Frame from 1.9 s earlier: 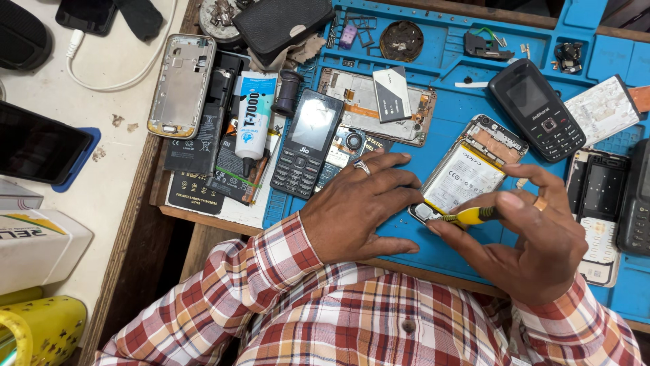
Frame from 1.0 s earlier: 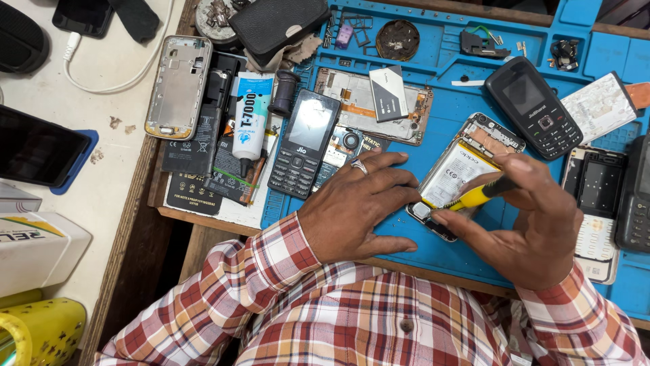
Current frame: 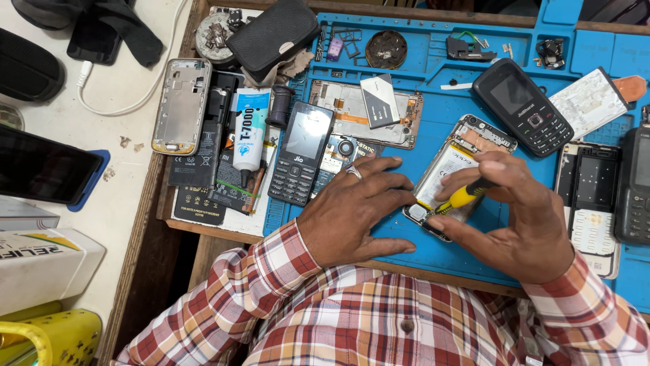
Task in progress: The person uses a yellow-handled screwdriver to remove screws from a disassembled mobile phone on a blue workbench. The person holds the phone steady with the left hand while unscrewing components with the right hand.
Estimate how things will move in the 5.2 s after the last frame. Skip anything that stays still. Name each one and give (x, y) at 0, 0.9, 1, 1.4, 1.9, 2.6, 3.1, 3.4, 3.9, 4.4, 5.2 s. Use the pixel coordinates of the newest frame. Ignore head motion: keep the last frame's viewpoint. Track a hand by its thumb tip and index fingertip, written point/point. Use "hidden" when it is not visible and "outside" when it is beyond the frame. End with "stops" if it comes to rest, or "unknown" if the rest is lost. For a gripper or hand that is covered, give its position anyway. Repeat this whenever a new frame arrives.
yellow-handled screwdriver: (462, 197) (468, 189) (466, 192) (464, 190) (460, 192) (474, 182) (469, 185) (469, 185) (469, 186) (459, 203) (460, 202)
right hand: (439, 224)/(481, 164) (445, 211)/(493, 152) (447, 217)/(489, 155) (446, 216)/(489, 150) (440, 221)/(483, 155) (456, 201)/(504, 135) (452, 204)/(496, 138) (451, 203)/(498, 138) (451, 204)/(498, 140) (434, 223)/(479, 180) (436, 218)/(478, 164)

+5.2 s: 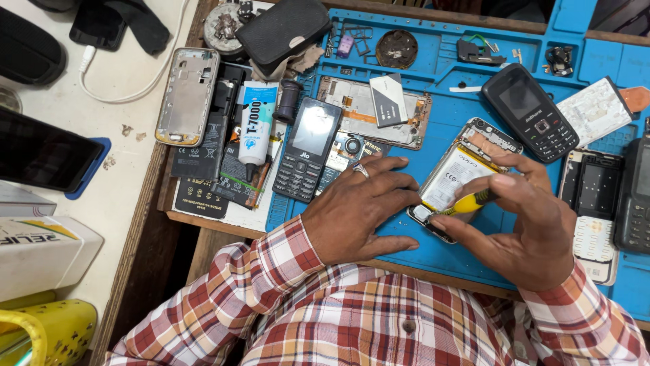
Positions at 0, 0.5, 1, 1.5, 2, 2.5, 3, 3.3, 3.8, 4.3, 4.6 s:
yellow-handled screwdriver: (467, 203) (469, 198) (464, 203) (463, 204) (484, 187) (477, 188) (472, 193) (463, 207) (473, 200) stops
right hand: (441, 219)/(488, 166) (444, 228)/(490, 171) (445, 228)/(485, 175) (444, 224)/(490, 169) (460, 205)/(526, 145) (455, 206)/(512, 146) (453, 210)/(507, 156) (443, 228)/(487, 186) (451, 218)/(511, 168) (449, 218)/(506, 165) (447, 219)/(500, 161)

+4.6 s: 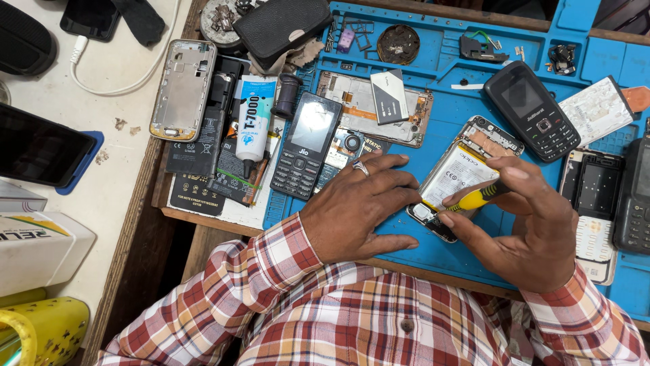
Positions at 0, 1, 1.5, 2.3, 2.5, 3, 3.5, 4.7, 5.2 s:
yellow-handled screwdriver: (473, 199) (472, 202) (491, 191) (563, 206) (568, 201) (540, 201) (549, 193) (598, 173) (546, 196)
opened Oppo smartphone with exposed battery: (464, 177) (465, 176) (465, 177) (471, 177) (478, 179) (480, 177) (477, 171) (454, 159) (454, 159)
left hand: (413, 247)/(415, 197) (413, 247)/(415, 197) (413, 247)/(417, 213) (415, 241)/(394, 225) (421, 238)/(414, 214) (423, 219)/(421, 196) (420, 215)/(414, 189) (419, 216)/(401, 196) (415, 217)/(411, 188)
right hand: (450, 218)/(506, 160) (454, 222)/(508, 167) (463, 213)/(535, 153) (528, 224)/(613, 166) (531, 218)/(621, 160) (513, 222)/(589, 170) (519, 202)/(604, 166) (555, 188)/outside (508, 210)/(598, 166)

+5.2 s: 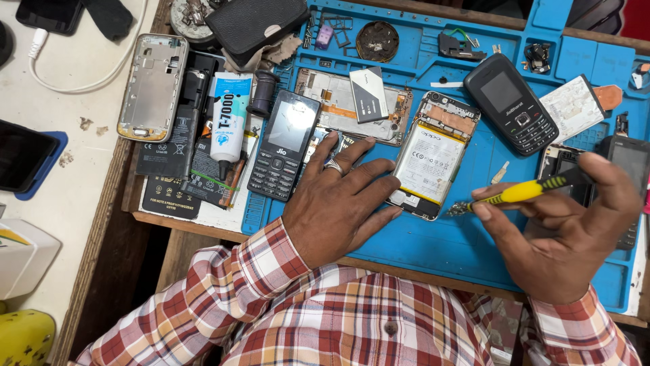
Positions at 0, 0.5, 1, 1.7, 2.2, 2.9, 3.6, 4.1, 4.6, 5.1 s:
yellow-handled screwdriver: (522, 191) (504, 193) (502, 194) (487, 211) (483, 209) (498, 199) (479, 215) (490, 207) stops
right hand: (487, 206)/(571, 162) (474, 209)/(545, 164) (474, 209)/(547, 166) (456, 221)/(532, 192) (463, 227)/(515, 186) (475, 212)/(546, 175) (455, 224)/(512, 196) (463, 218)/(527, 183) (455, 215)/(532, 179) (459, 225)/(531, 189)

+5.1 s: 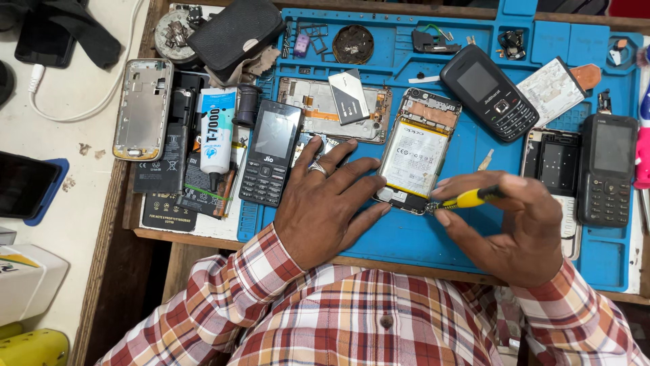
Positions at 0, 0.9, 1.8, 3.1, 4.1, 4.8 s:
left hand: (384, 210)/(377, 184) (386, 211)/(379, 185) (386, 209)/(378, 184) (364, 199)/(380, 183) stops
right hand: (444, 217)/(503, 175) (446, 213)/(502, 167) (453, 204)/(514, 153) (449, 209)/(514, 161) stops

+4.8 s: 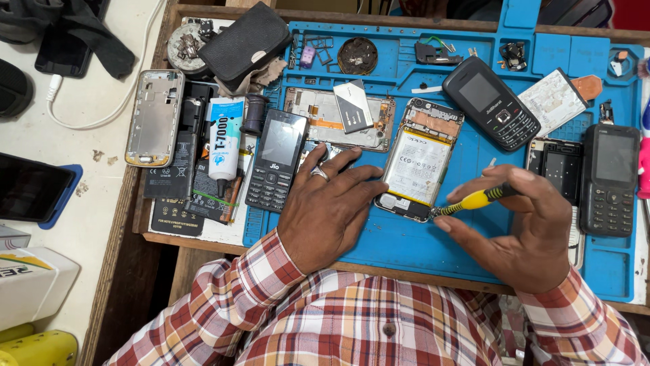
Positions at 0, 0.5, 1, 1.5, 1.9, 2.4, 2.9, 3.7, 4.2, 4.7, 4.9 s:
yellow-handled screwdriver: (475, 200) (478, 197) (486, 194) (479, 194) (481, 194) (468, 212) (471, 207) (481, 200) stops
right hand: (450, 218)/(512, 172) (451, 215)/(503, 167) (462, 213)/(526, 163) (456, 213)/(518, 162) (457, 213)/(518, 162) (449, 225)/(497, 187) (454, 224)/(503, 183) (456, 215)/(521, 167) stops

